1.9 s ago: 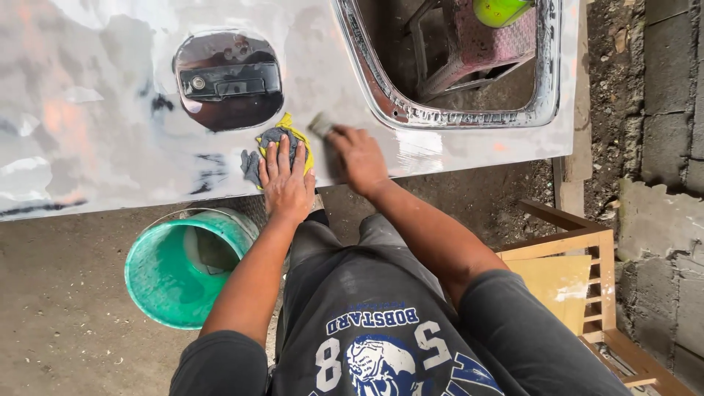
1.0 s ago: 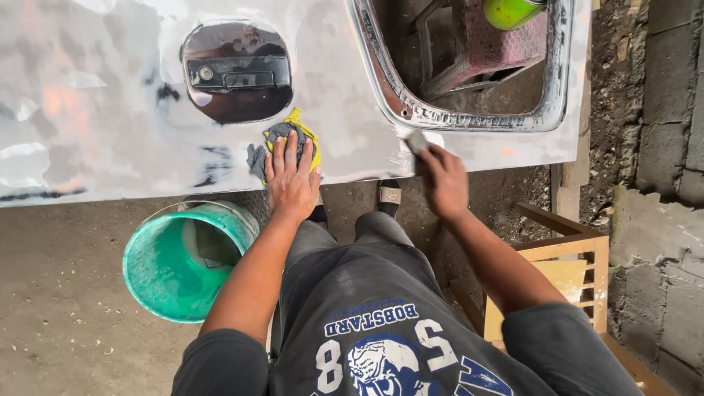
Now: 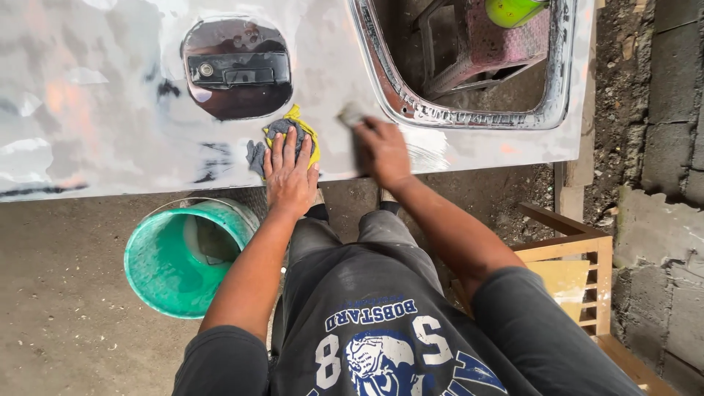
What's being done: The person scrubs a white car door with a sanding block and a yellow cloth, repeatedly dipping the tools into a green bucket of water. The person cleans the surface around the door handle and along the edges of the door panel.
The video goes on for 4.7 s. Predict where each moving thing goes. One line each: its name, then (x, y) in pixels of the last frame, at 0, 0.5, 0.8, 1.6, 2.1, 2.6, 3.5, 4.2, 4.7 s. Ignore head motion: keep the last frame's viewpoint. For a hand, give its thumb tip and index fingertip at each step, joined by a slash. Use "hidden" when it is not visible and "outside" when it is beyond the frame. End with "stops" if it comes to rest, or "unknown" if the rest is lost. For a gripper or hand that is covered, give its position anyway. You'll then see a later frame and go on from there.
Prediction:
yellow and gray cloth: (285, 142) (265, 140) (264, 141) (266, 140) (267, 139) (269, 140) (334, 128) (434, 143) (257, 143)
dark sanding block: (354, 119) (437, 141) (314, 171) (373, 165) (323, 174) (417, 142) (447, 138) (506, 130) (400, 128)
left hand: (315, 166)/(307, 137) (297, 161)/(283, 131) (295, 162)/(282, 133) (297, 162)/(283, 133) (297, 160)/(283, 132) (299, 159)/(283, 130) (372, 148)/(354, 119) (444, 170)/(452, 143) (285, 154)/(263, 131)
right hand: (365, 145)/(357, 124) (449, 158)/(441, 147) (342, 182)/(326, 171) (392, 178)/(379, 166) (350, 183)/(338, 174) (421, 162)/(411, 144) (452, 160)/(447, 138) (500, 148)/(509, 134) (402, 149)/(404, 131)

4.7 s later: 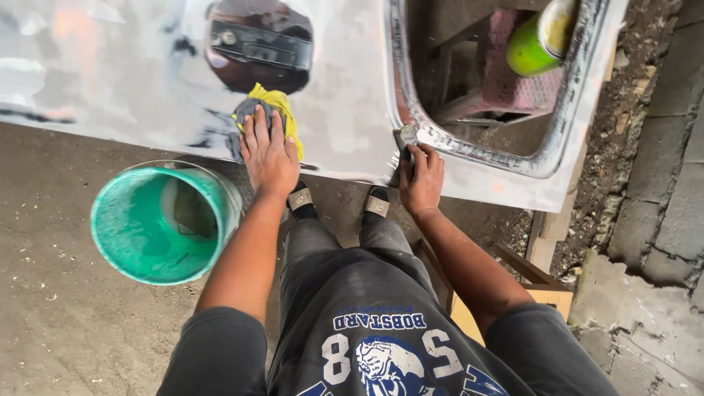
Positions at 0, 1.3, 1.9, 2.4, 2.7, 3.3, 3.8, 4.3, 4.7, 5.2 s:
yellow and gray cloth: (265, 122) (260, 116) (177, 40) (258, 79) (257, 82) (261, 86) stops
dark sanding block: (407, 143) (154, 91) (175, 112) (169, 30) (194, 95) (158, 43) (158, 53) (180, 67) (159, 57) (171, 66)
left hand: (291, 140)/(274, 112) (198, 113)/(164, 85) (213, 132)/(181, 106) (221, 59)/(187, 18) (234, 125)/(212, 84) (210, 64)/(173, 30) (213, 77)/(173, 41) (232, 101)/(198, 60) (216, 90)/(180, 51) (225, 97)/(188, 57)
right hand: (404, 164)/(410, 147) (255, 147)/(257, 110) (207, 85)/(179, 58) (275, 86)/(270, 46) (265, 88)/(265, 53) (266, 85)/(268, 51) (265, 85)/(268, 41) stops

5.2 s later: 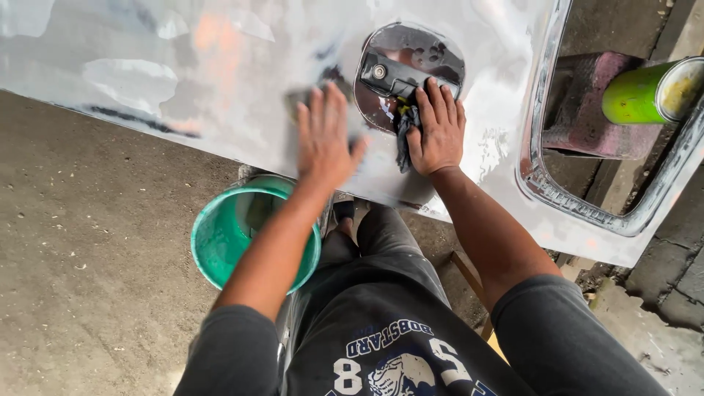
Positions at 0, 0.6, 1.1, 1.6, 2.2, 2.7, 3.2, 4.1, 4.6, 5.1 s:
yellow and gray cloth: (408, 125) (412, 123) (444, 121) (455, 108) stops
dark sanding block: (319, 97) (366, 144) (380, 149) (398, 156) (318, 112) (322, 104) (324, 95) (382, 180) (406, 173) (353, 156)
left hand: (367, 135)/(337, 90) (388, 189)/(382, 143) (402, 197)/(397, 152) (416, 198)/(414, 155) (360, 140)/(337, 99) (363, 137)/(334, 89) (363, 131)/(343, 88) (405, 217)/(392, 174) (429, 219)/(425, 174) (392, 187)/(365, 148)
right hand: (412, 130)/(420, 87) (413, 132)/(424, 92) (448, 139)/(466, 101) (458, 132)/(484, 95) stops

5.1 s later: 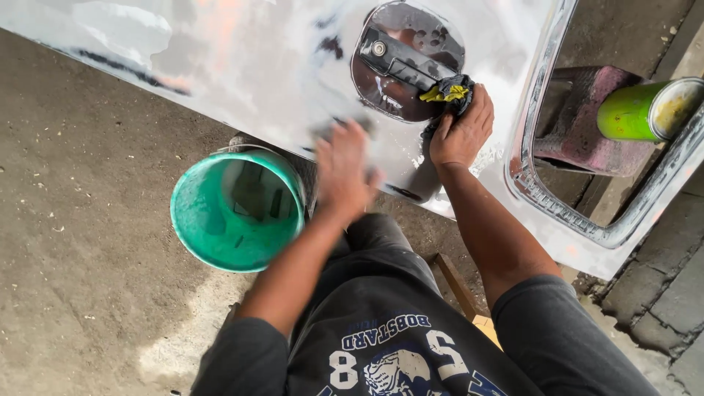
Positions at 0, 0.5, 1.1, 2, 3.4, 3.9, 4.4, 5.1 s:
yellow and gray cloth: (450, 95) (447, 91) (444, 95) (401, 127) (408, 103) (404, 92) (395, 87) (393, 89)
dark sanding block: (342, 133) (277, 122) (296, 131) (302, 120) (308, 59) (326, 28) (335, 28) outside
left hand: (378, 169)/(355, 127) (327, 141)/(287, 109) (342, 149)/(307, 117) (340, 155)/(315, 112) (330, 116)/(331, 63) (359, 86)/(353, 30) (362, 86)/(359, 27) (374, 55)/outside
right hand: (448, 117)/(479, 83) (445, 116)/(475, 83) (443, 112)/(466, 85) (406, 149)/(417, 121) (383, 112)/(418, 100) (376, 96)/(404, 77) (373, 100)/(395, 73) (360, 93)/(399, 67)

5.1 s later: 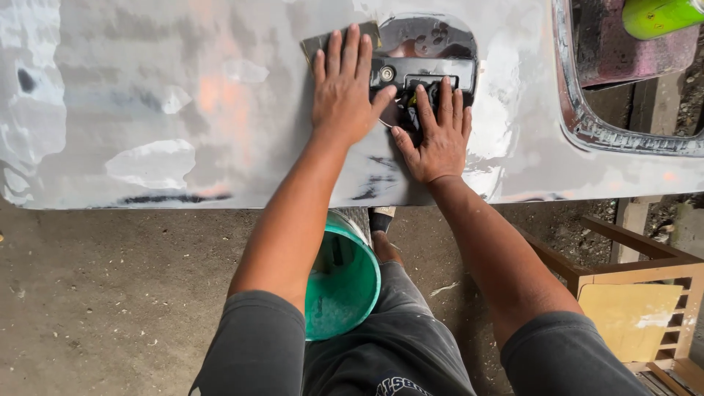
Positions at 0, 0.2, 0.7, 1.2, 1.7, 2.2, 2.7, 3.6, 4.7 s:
dark sanding block: (340, 45) (349, 134) (344, 119) (344, 98) (311, 70) (268, 77) (238, 103) (309, 159) (349, 165)
left hand: (393, 87)/(363, 35) (395, 169)/(370, 120) (399, 161)/(370, 113) (395, 138)/(368, 89) (363, 111)/(330, 60) (329, 113)/(289, 73) (304, 126)/(263, 93) (355, 194)/(328, 150) (382, 208)/(369, 159)

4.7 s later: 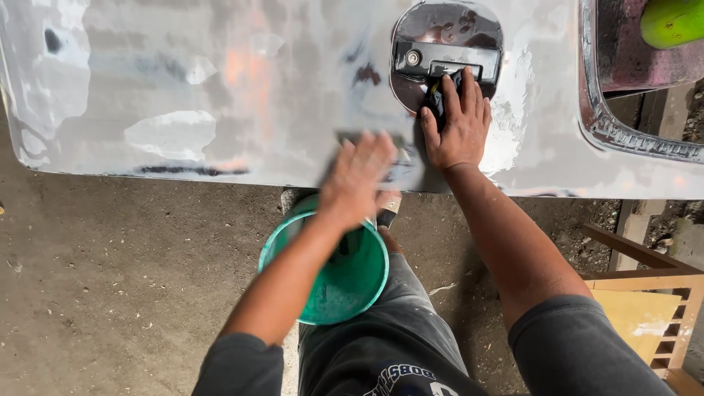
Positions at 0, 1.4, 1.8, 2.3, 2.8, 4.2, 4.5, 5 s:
yellow and gray cloth: (443, 96) (444, 98) (445, 98) (446, 96) (449, 94) (295, 36) (408, 137) (364, 133)
dark sanding block: (368, 145) (384, 182) (340, 137) (374, 130) (391, 145) (253, 139) (256, 145) (267, 174)
left hand: (398, 191)/(388, 141) (423, 226)/(404, 179) (394, 171)/(357, 126) (419, 178)/(397, 127) (426, 198)/(416, 145) (289, 158)/(266, 131) (272, 168)/(264, 142) (280, 190)/(271, 171)
right hand: (425, 111)/(447, 76) (426, 111)/(447, 77) (425, 112)/(447, 77) (430, 110)/(448, 78) (439, 109)/(452, 78) (288, 92)/(278, 53) (408, 174)/(407, 139) (358, 169)/(349, 139)

